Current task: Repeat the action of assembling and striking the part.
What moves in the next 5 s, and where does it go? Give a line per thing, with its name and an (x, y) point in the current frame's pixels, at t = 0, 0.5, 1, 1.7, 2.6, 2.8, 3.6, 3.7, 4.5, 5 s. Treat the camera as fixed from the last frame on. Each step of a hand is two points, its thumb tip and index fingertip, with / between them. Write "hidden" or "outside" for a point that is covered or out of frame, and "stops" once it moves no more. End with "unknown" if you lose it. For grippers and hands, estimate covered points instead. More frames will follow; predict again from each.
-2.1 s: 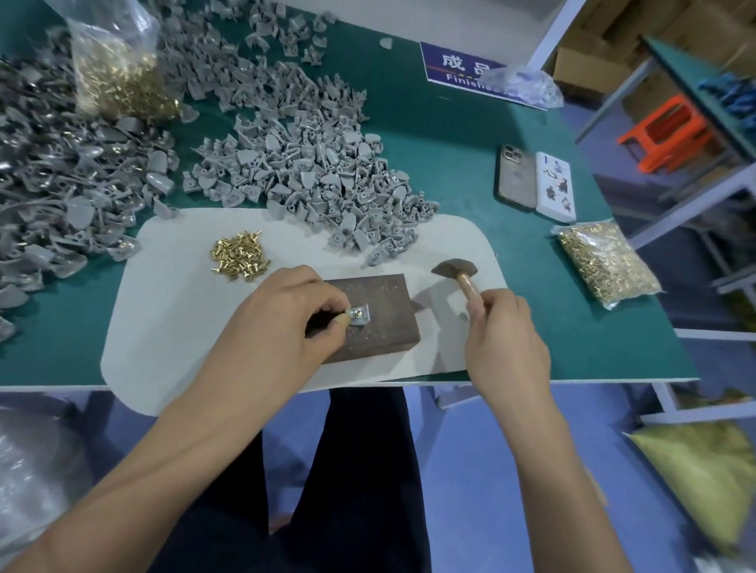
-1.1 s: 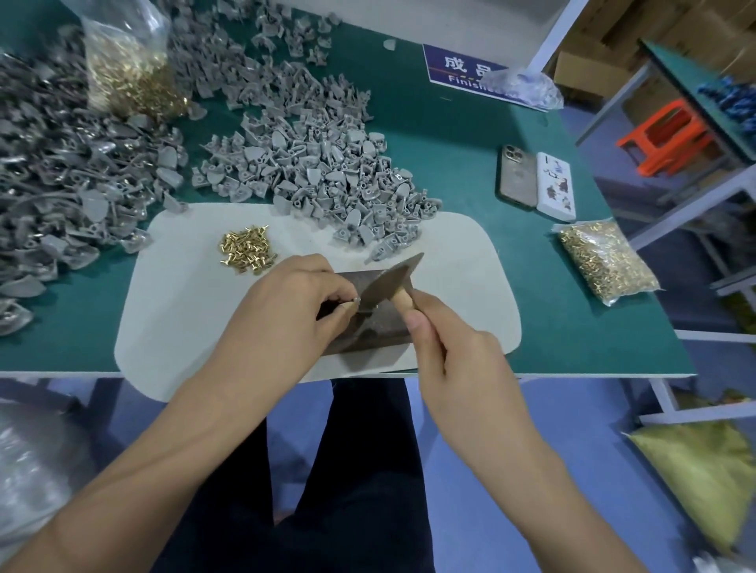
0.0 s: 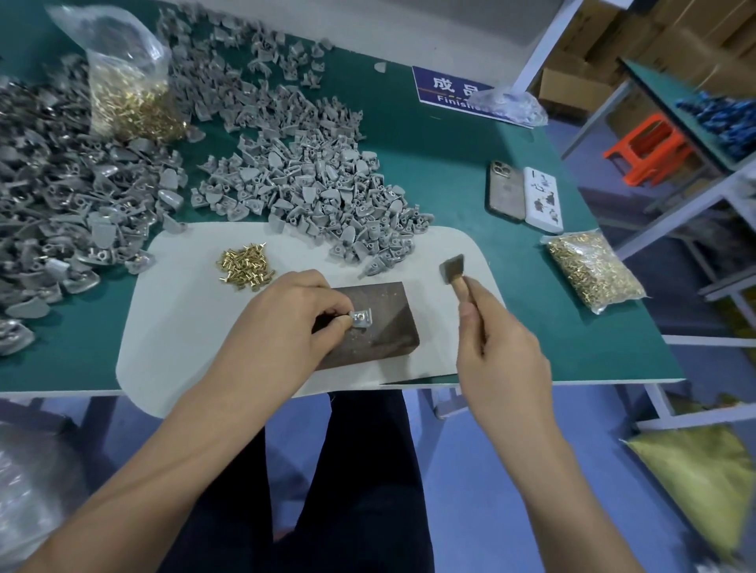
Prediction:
hammer with wooden handle: (455, 272) (444, 290) stops
small gray plastic part: (361, 318) (358, 311) (184, 282) (115, 279) hidden hidden hidden hidden hidden hidden
small gray plastic part: hidden hidden hidden hidden (288, 220) (321, 254) (345, 324) (342, 319) (332, 320) (336, 321)
left hand: (348, 318)/(354, 324) (341, 320)/(344, 317) (167, 294)/(165, 286) (118, 291)/(107, 278) (278, 216)/(288, 217) (325, 257)/(325, 251) (355, 325)/(355, 309) (344, 329)/(358, 296) (324, 331)/(340, 319) (330, 326)/(341, 316)
right hand: (466, 306)/(458, 280) (407, 297)/(402, 281) (269, 272)/(261, 266) (223, 265)/(225, 274) (338, 238)/(325, 227) (365, 236)/(358, 222) (383, 306)/(380, 297) (374, 313)/(369, 306) (348, 308)/(343, 324) (347, 319)/(336, 321)

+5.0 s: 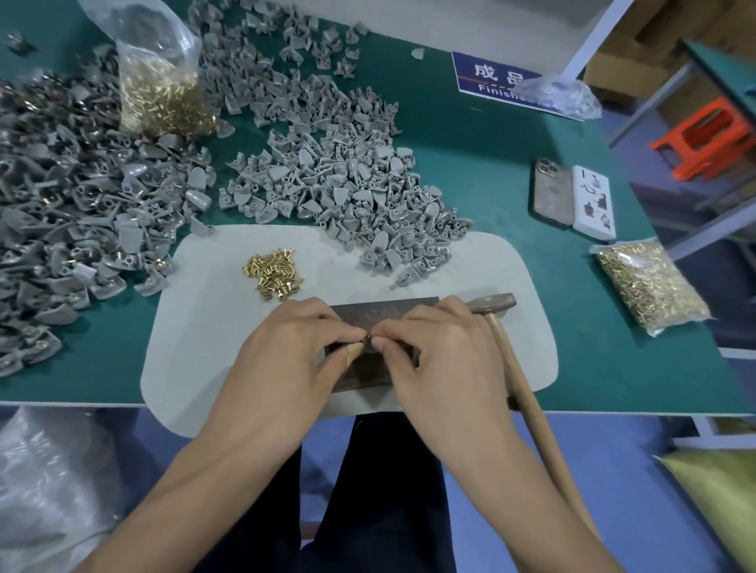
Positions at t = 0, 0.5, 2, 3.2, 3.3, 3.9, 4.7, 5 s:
hammer with wooden handle: (488, 306) (484, 309) (456, 292) (431, 318) (475, 295) (464, 326) (455, 299) (455, 299)
small gray plastic part: (367, 343) (380, 340) (384, 338) (385, 342) (385, 343) (353, 323) (129, 279) (149, 272)
left hand: (361, 347)/(374, 337) (365, 346)/(372, 341) (370, 345)/(375, 337) (373, 343)/(373, 335) (375, 342)/(374, 335) (337, 331)/(338, 328) (133, 286)/(127, 281) (154, 279)/(145, 264)
right hand: (380, 340)/(367, 341) (485, 325)/(499, 321) (477, 330)/(459, 302) (455, 338)/(446, 317) (486, 324)/(481, 299) (443, 304)/(439, 306) (327, 290)/(324, 300) (325, 288)/(323, 301)

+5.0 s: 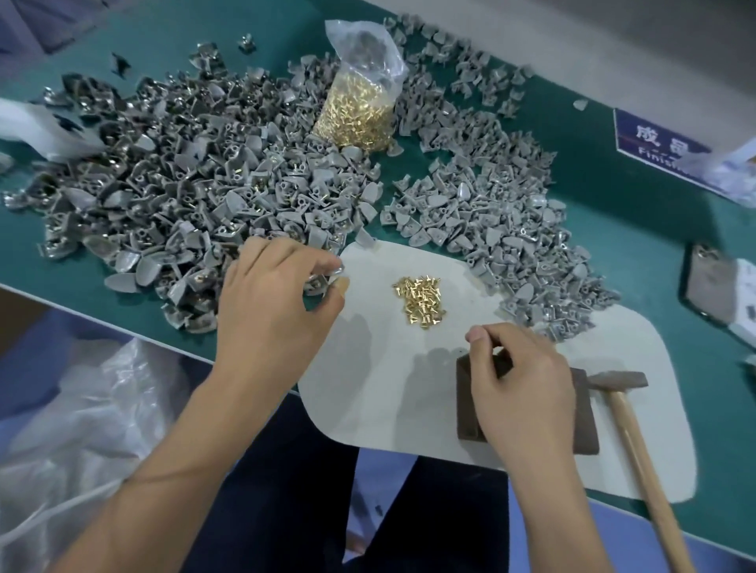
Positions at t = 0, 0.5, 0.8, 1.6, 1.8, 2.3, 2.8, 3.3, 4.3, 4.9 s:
handful of gray plastic parts: (553, 307) (553, 307) (539, 295) (541, 328) (542, 335) (561, 341) stops
small gray plastic part: hidden hidden hidden hidden hidden hidden hidden (401, 318) (371, 309) (533, 408)
left hand: (335, 282)/(331, 267) (496, 298)/(490, 282) (537, 281)/(528, 245) (539, 285)/(542, 267) (524, 292)/(530, 290) (428, 279)/(443, 267) (400, 292)/(412, 277) (430, 340)/(399, 308) (379, 320)/(373, 304) (517, 408)/(529, 401)
right hand: (484, 333)/(472, 343) (555, 312)/(544, 306) (566, 279)/(575, 263) (569, 294)/(544, 278) (573, 312)/(541, 297) (529, 287)/(516, 276) (471, 291)/(463, 281) (402, 302)/(401, 304) (408, 273)/(406, 274) (549, 404)/(545, 408)

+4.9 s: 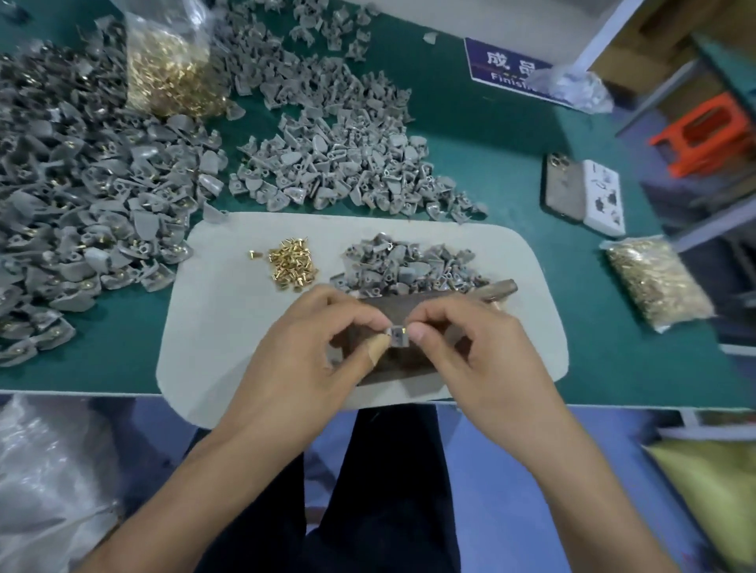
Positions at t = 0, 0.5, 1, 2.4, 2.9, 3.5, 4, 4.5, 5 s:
hammer with wooden handle: (493, 293) (493, 293) (493, 293) (493, 293) (516, 284) (447, 306) (480, 291) (461, 304) (496, 305)
left hand: (383, 341)/(390, 331) (381, 350)/(387, 337) (381, 350)/(387, 341) (385, 348)/(389, 341) (388, 349)/(387, 344) stops
right hand: (415, 329)/(409, 334) (401, 335)/(403, 340) (405, 343)/(401, 344) (403, 345)/(396, 344) (542, 330)/(538, 333) (489, 359)/(455, 350) (509, 352)/(472, 331) (501, 355)/(474, 321) (513, 352)/(515, 320)

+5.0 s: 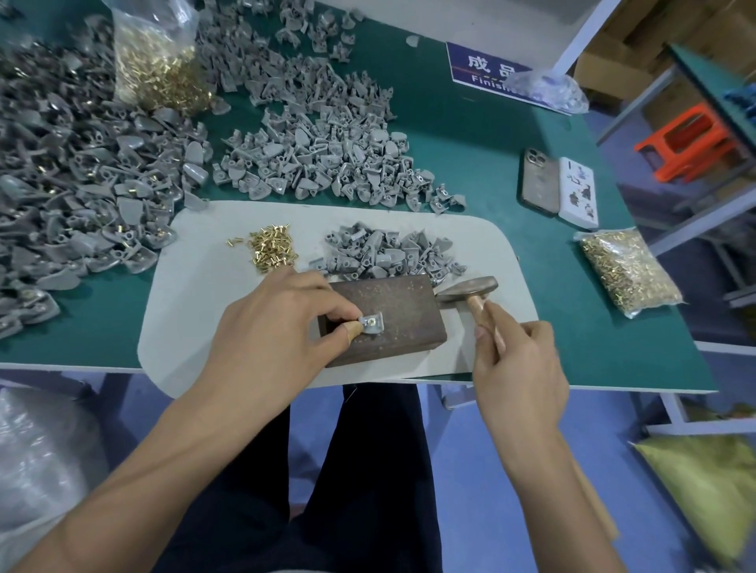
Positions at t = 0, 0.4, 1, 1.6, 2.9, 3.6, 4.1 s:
small gray plastic part: (372, 323) (373, 323) (195, 255) (105, 259) hidden hidden hidden
small gray plastic part: hidden hidden hidden hidden (318, 262) (378, 320) (371, 319)
left hand: (361, 324)/(359, 322) (361, 326)/(362, 325) (179, 265)/(175, 261) (112, 264)/(99, 256) (310, 269)/(323, 265) (368, 330)/(378, 318) (360, 324)/(373, 313)
right hand: (485, 333)/(487, 303) (477, 326)/(483, 300) (265, 239)/(264, 235) (233, 231)/(238, 235) (420, 261)/(413, 256) (388, 315)/(382, 317) (382, 325)/(382, 326)

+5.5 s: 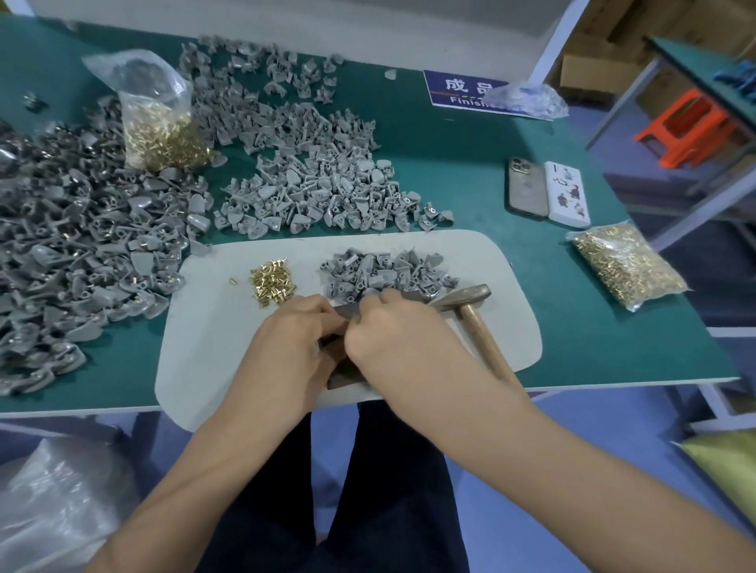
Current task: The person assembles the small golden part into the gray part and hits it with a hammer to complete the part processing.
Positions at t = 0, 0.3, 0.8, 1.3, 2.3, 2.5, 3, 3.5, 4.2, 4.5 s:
hammer with wooden handle: (463, 299) (463, 299) (463, 299) (465, 301) (402, 296) (392, 318) (395, 316) (440, 275) (407, 312) (417, 308)
small gray plastic part: hidden (363, 335) (364, 336) (377, 336) (378, 338) (373, 347) (373, 345) (377, 337) stops
left hand: (335, 353)/(353, 353) (356, 343)/(365, 331) (355, 341)/(367, 330) (365, 339)/(368, 336) (366, 338)/(367, 340) (367, 336)/(368, 339) (362, 336)/(368, 331) stops
right hand: (372, 330)/(359, 315) (381, 333)/(368, 328) (376, 328)/(374, 330) (481, 339)/(495, 334) (437, 340)/(423, 307) (426, 349)/(413, 320) (430, 347)/(415, 337) (453, 331)/(436, 301) (447, 348)/(428, 325) (448, 348)/(432, 321)

